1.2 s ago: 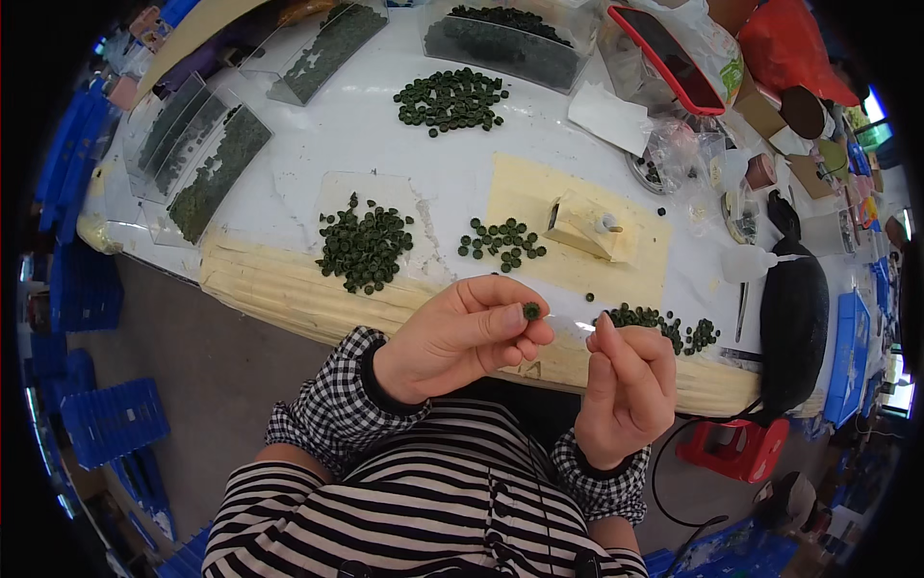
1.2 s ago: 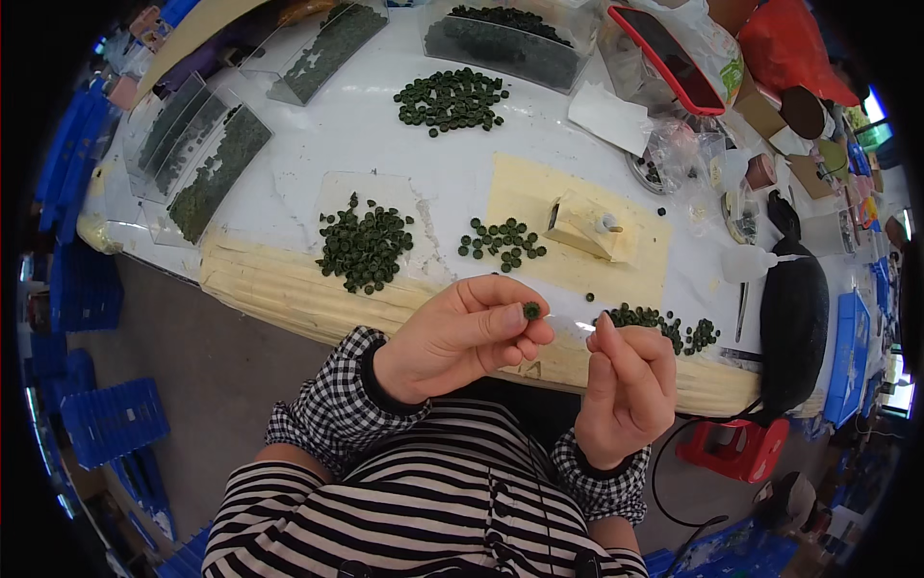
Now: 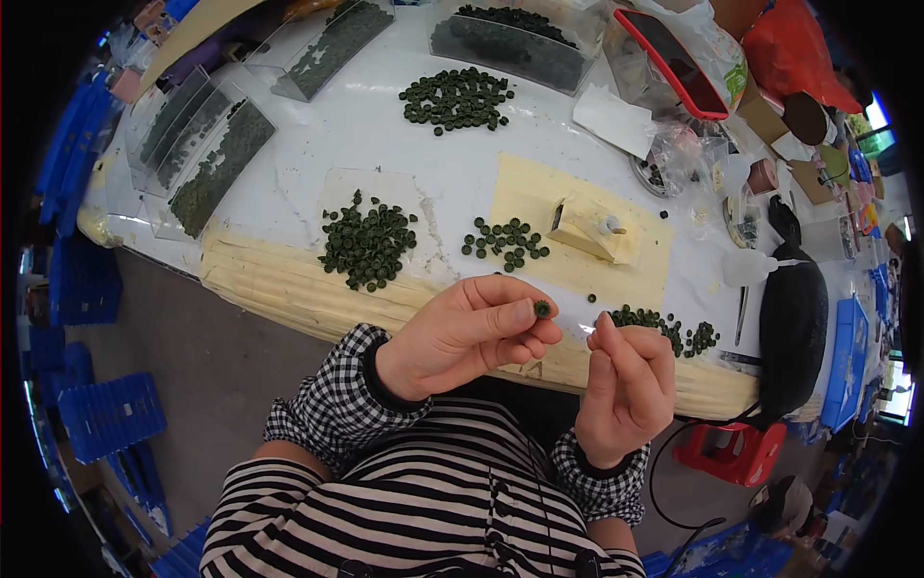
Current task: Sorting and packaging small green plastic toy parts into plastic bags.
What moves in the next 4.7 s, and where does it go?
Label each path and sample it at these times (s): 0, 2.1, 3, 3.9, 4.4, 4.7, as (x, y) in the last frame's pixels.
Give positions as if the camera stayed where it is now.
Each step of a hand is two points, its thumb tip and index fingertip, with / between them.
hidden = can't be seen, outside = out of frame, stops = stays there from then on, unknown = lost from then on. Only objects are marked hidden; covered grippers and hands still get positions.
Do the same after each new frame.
left hand: (510, 301)/(546, 302) (504, 302)/(539, 307) (518, 313)/(538, 298) (512, 314)/(531, 293) (519, 321)/(536, 298) (520, 324)/(535, 302)

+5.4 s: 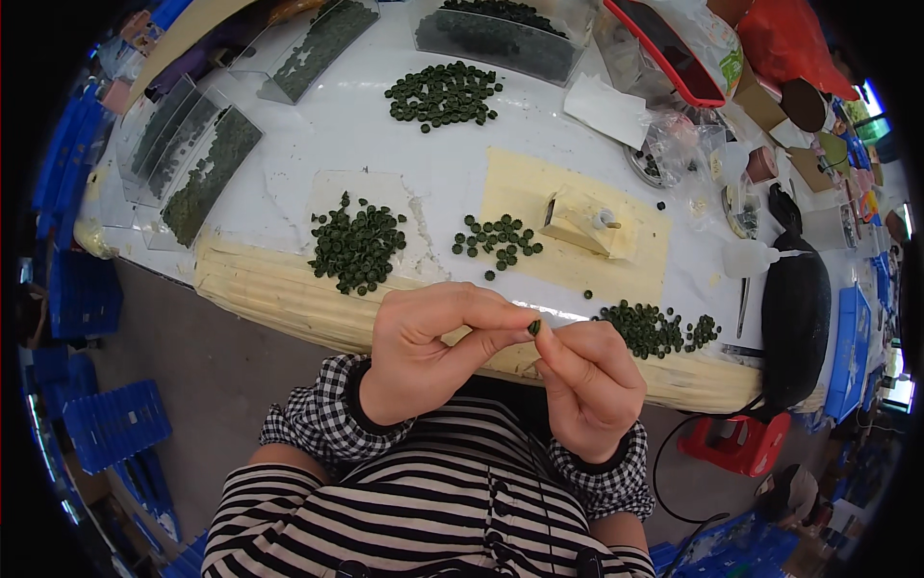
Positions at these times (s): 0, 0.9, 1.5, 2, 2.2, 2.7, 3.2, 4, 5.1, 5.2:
small round green plastic part: (534, 328) (531, 306) (526, 290) (532, 292) (528, 291) (528, 291) (533, 302) hidden (537, 305) (536, 305)
left hand: (516, 334)/(529, 314) (501, 302)/(535, 296) (500, 286)/(528, 284) (506, 288)/(533, 284) (503, 288)/(530, 284) (507, 299)/(525, 280) (511, 318)/(524, 292) unknown
right hand: (531, 356)/(534, 326) (578, 345)/(593, 313) unknown

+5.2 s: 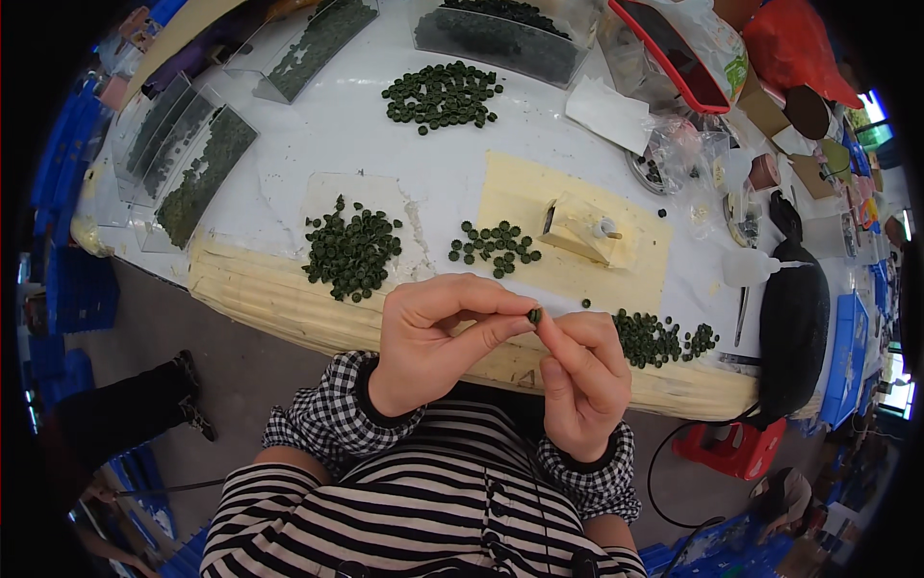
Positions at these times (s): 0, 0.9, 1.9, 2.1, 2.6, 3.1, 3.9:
small round green plastic part: (534, 315) (538, 322) (539, 317) (527, 303) (526, 289) (530, 296) (528, 302)
thin glue applicator stick: (612, 234) (612, 234) (612, 234) (612, 234) (641, 256) (590, 307) (609, 265)
left hand: (513, 325)/(525, 305) (518, 329)/(532, 310) (517, 324)/(531, 304) (505, 311)/(525, 291) (502, 290)/(527, 279) (504, 297)/(532, 287) (504, 311)/(528, 291)
right hand: (534, 356)/(537, 316) (538, 359)/(539, 322) (539, 353)/(544, 317) (602, 321)/(620, 284) (643, 273)/(669, 259) (599, 310)/(612, 296) (650, 290)/(661, 281)

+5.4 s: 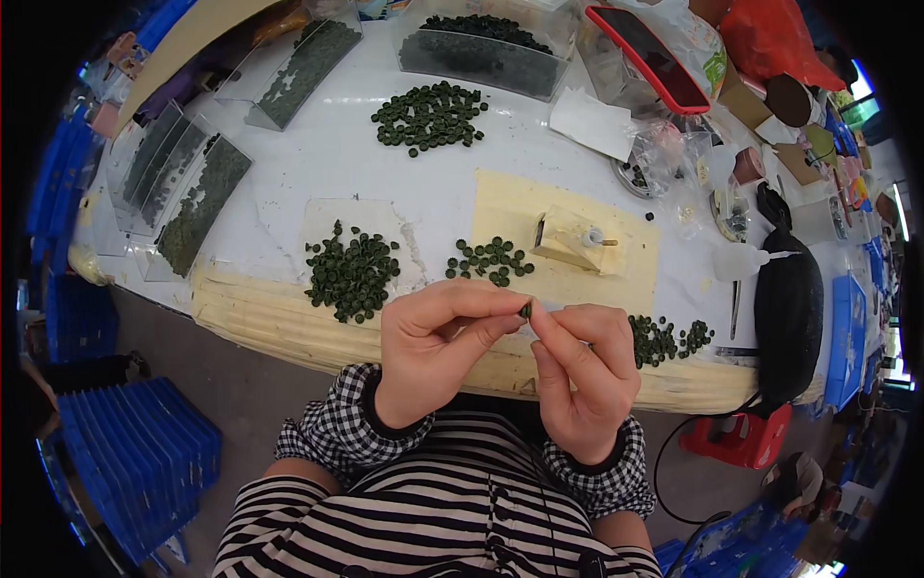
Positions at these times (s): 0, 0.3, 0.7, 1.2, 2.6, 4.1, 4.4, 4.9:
small round green plastic part: (525, 311) (528, 314) (534, 319) (535, 319) (540, 324) (491, 291) (493, 299) (496, 310)
left hand: (508, 322)/(520, 302) (512, 322)/(525, 302) (512, 330)/(524, 304) (513, 331)/(526, 305) (515, 330)/(533, 310) (473, 302)/(477, 283) (466, 308)/(490, 290) (454, 287)/(473, 268)
right hand: (531, 342)/(534, 304) (531, 347)/(535, 307) (533, 347)/(537, 312) (531, 349)/(540, 313) (538, 353)/(544, 320) (592, 339)/(601, 313) (594, 331)/(602, 315) (589, 327)/(596, 324)

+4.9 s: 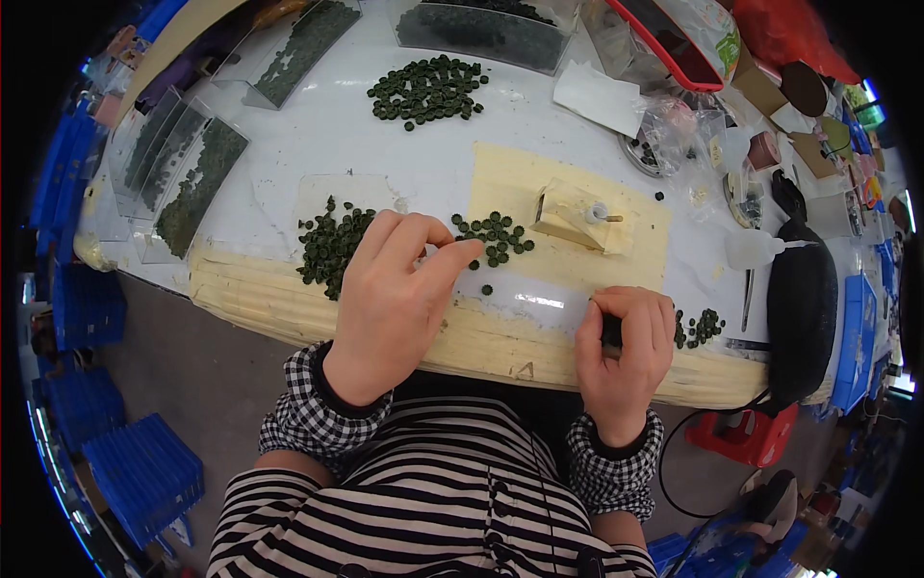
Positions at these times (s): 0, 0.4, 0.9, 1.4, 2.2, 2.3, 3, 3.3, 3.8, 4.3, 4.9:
bunch of round green plastic parts: (494, 236) (494, 236) (494, 236) (503, 219) (484, 168) (507, 218) (490, 120) (489, 100) (444, 118) stops
left hand: (451, 264)/(470, 244) (467, 262)/(473, 244) (493, 291)/(480, 203) (482, 221)/(478, 188) (444, 176)/(467, 158) (467, 210)/(496, 193) (455, 167)/(495, 152) (475, 168)/(506, 160) (339, 272)/(347, 211) (397, 286)/(400, 255) (395, 250)/(399, 237)

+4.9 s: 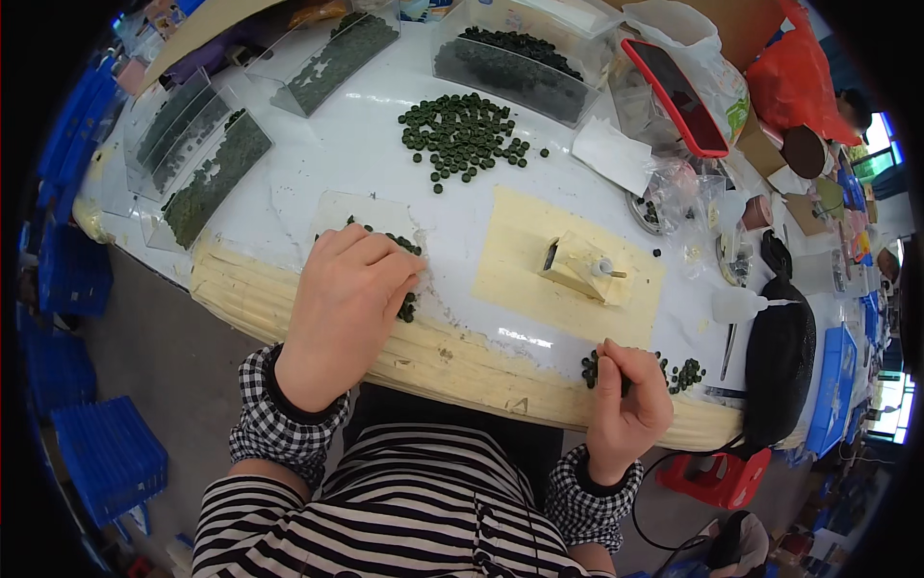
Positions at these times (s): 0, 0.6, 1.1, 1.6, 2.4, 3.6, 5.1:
small green plastic cap piece: hidden (609, 348) (577, 350) (581, 347) (570, 350) (559, 356) (550, 329)
left hand: (408, 279)/(414, 266) (455, 316)/(478, 300) (530, 341)/(555, 323) (528, 341)/(552, 320) (535, 353)/(553, 330) (542, 352)/(551, 354) (535, 345)/(546, 317)
right hand: (596, 362)/(605, 349) (618, 352)/(604, 334) (574, 360)/(576, 337) (568, 364)/(579, 333) (558, 367)/(573, 340) (552, 365)/(565, 339) (552, 378)/(552, 326)

